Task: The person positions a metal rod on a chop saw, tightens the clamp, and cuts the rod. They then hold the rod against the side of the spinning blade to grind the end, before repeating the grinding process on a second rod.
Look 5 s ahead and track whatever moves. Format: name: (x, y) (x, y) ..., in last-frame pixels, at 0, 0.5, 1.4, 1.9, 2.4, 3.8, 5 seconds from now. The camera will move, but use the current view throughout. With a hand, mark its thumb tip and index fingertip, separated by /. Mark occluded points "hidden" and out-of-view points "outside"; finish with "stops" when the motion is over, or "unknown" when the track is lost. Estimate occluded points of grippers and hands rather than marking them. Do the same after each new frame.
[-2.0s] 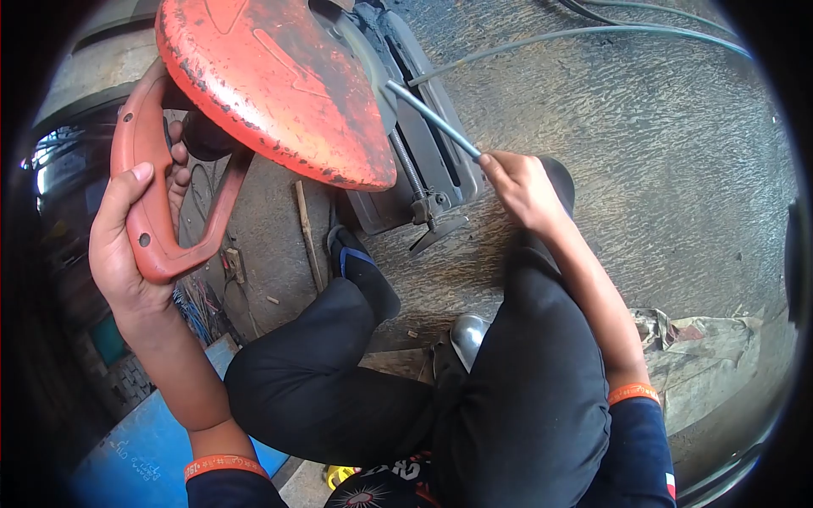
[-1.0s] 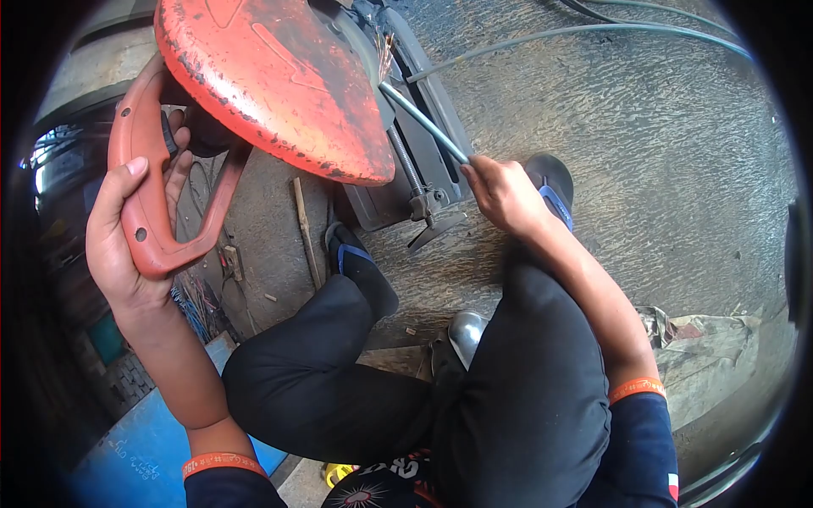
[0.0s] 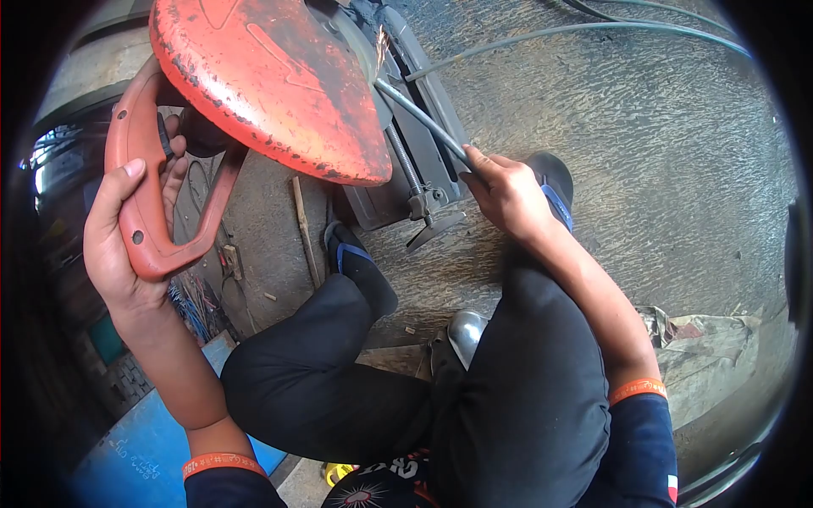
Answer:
grey metal rod: (483, 175) (482, 179) (565, 62) (544, 32) (548, 36) (540, 37) (505, 172)
right hand: (467, 177)/(466, 148) (474, 171)/(469, 175) (537, 67)/(520, 54) (520, 51)/(493, 42) (524, 59)/(503, 51) (519, 59)/(498, 50) (499, 166)/(494, 183)

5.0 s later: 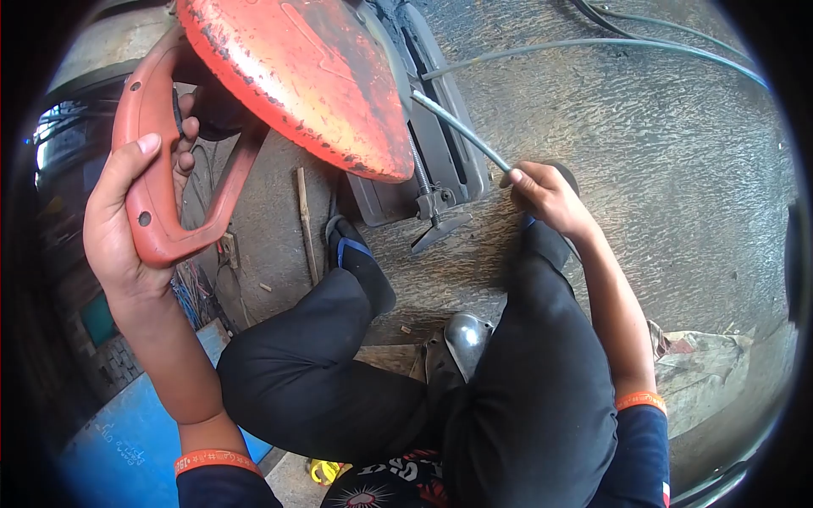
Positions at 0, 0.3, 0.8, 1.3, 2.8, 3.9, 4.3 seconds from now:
grey metal rod: (518, 179) (512, 181) (509, 185) (510, 176) (507, 179) (502, 179) (556, 99)
right hand: (513, 172)/(506, 189) (505, 170)/(490, 187) (498, 167)/(487, 192) (498, 167)/(490, 178) (495, 179)/(495, 157) (488, 174)/(489, 160) (535, 101)/(527, 92)

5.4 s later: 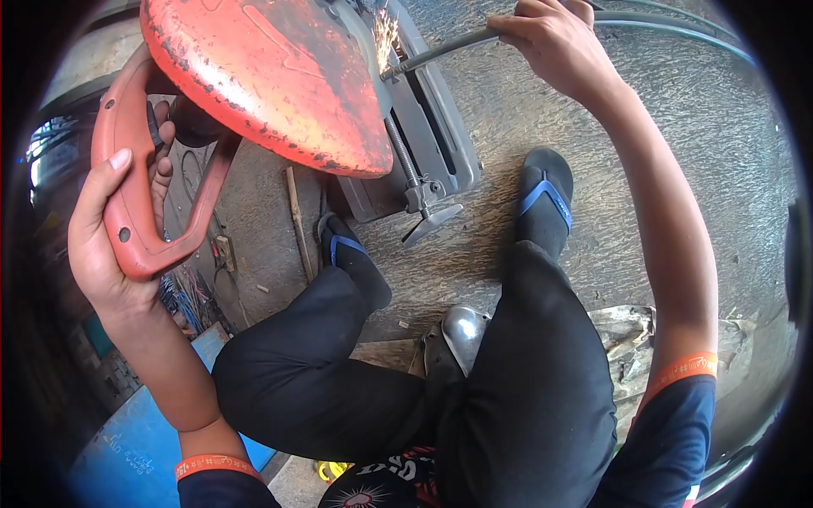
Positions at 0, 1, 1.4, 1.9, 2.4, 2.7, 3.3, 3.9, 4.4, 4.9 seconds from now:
grey metal rod: (539, 23) (599, 395) (119, 495) (110, 474) (601, 126) (559, 103) (546, 88) (551, 84) (558, 79) (542, 56)
red chop saw head with handle: (234, 102) (202, 87) (202, 87) (202, 87) (217, 75) (239, 79) (232, 84) stops
left hand: (120, 154)/(143, 114) (53, 322)/(31, 305) (111, 489)/(95, 474) (101, 454)/(86, 437) (87, 156)/(118, 127) (118, 126)/(139, 94) (108, 123)/(137, 96) (107, 124)/(133, 100) (107, 123)/(131, 98) (114, 123)/(133, 103)
right hand: (510, 40)/(504, 37) (450, 426)/(480, 175) (109, 485)/(147, 487) (99, 471)/(95, 414) (565, 96)/(577, 103) (525, 90)/(537, 98) (494, 83)/(510, 84) (499, 80)/(515, 79) (508, 75)/(514, 71) (510, 61)/(506, 49)

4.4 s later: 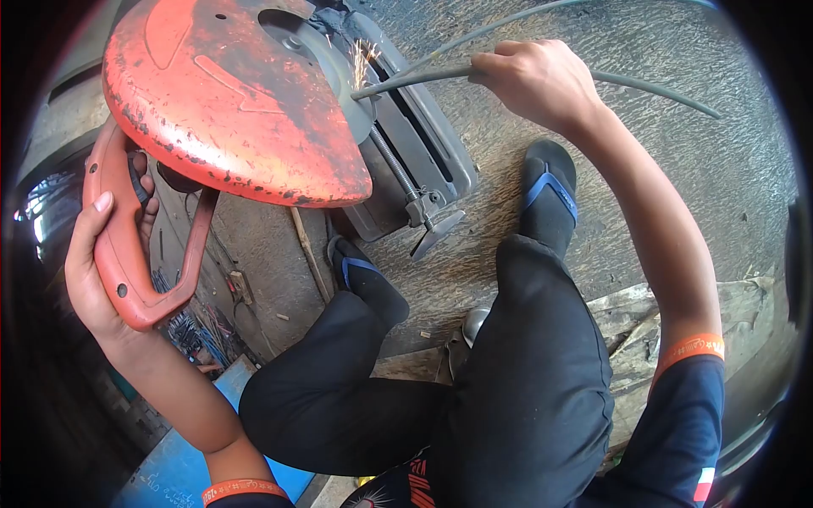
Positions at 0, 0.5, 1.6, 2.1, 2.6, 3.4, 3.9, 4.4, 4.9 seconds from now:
grey metal rod: (533, 70) (513, 49) (511, 32) (613, 158) outside (160, 507) hidden (121, 359) (139, 383)
red chop saw head with handle: (215, 133) (215, 138) (216, 133) (210, 128) (180, 138) stops
left hand: (101, 193)/(120, 162) (107, 192)/(122, 166) (105, 195)/(123, 163) (111, 189)/(124, 165) outside outside/(147, 507) outside (138, 450)/(128, 435) (129, 420)/(132, 412)
right hand: (482, 75)/(488, 70) (483, 60)/(476, 48) (476, 57)/(468, 49) (576, 145)/(568, 124) outside outside/(196, 501) unknown

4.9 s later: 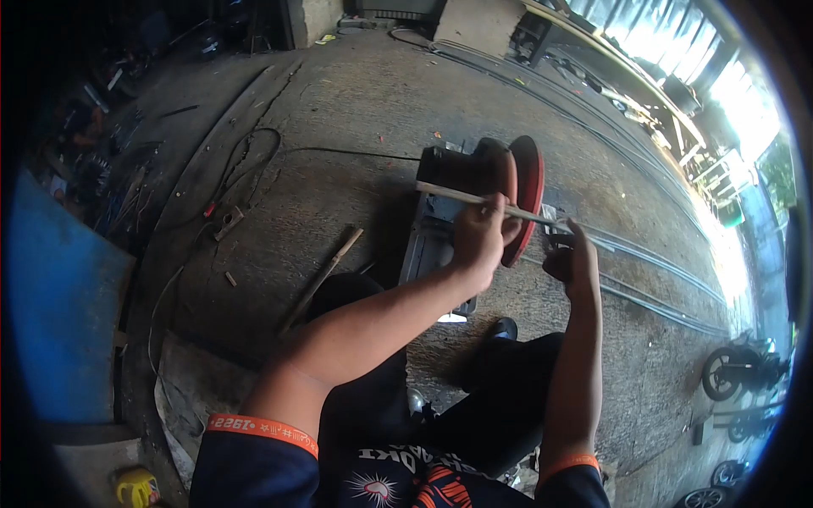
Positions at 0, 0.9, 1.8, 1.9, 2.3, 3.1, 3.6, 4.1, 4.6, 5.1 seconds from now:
grey metal rod: (511, 211) (534, 304) (508, 298) stops
left hand: (499, 197)/(507, 203) (514, 171)/(501, 160) (517, 171)/(502, 168) (514, 172)/(498, 169) (516, 173)/(502, 171) (519, 176)/(502, 170) (512, 178)/(494, 170) (521, 179)/(502, 170) (521, 179)/(505, 173) (513, 178)/(494, 170)
right hand: (572, 226)/(561, 235) (533, 299)/(527, 304) (508, 288)/(498, 297) (509, 288)/(499, 296) (510, 289)/(506, 292) (507, 295)/(510, 285) (516, 285)/(507, 296) (510, 287)/(507, 293) (506, 292)/(509, 284) (512, 288)/(506, 297)

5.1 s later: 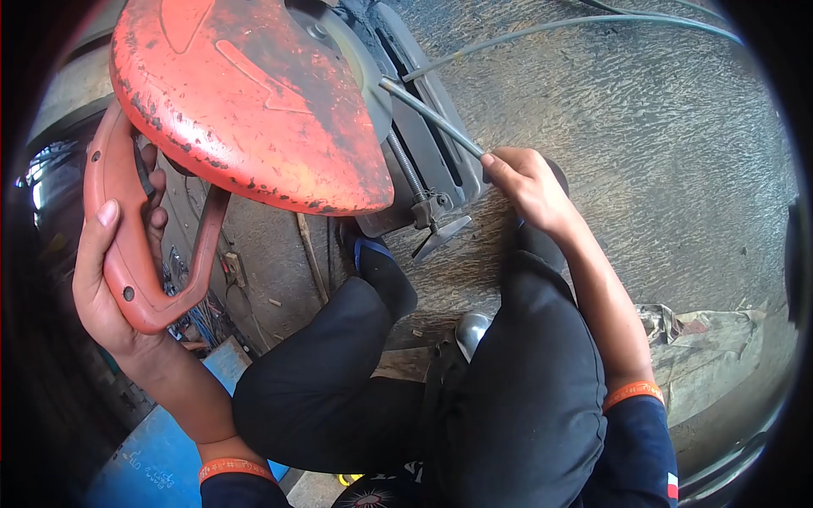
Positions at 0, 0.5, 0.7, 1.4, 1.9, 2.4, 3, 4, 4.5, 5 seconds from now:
grey metal rod: (497, 168) (489, 178) (489, 176) (488, 172) (494, 172) (490, 175) (491, 167) (548, 108) (532, 32) (530, 21)
right hand: (485, 160)/(493, 174) (474, 174)/(487, 187) (474, 174)/(489, 182) (482, 179)/(481, 162) (484, 162)/(485, 180) (474, 175)/(479, 166) (482, 167)/(485, 154) (517, 111)/(512, 99) (505, 48)/(498, 41) (500, 42)/(492, 36)

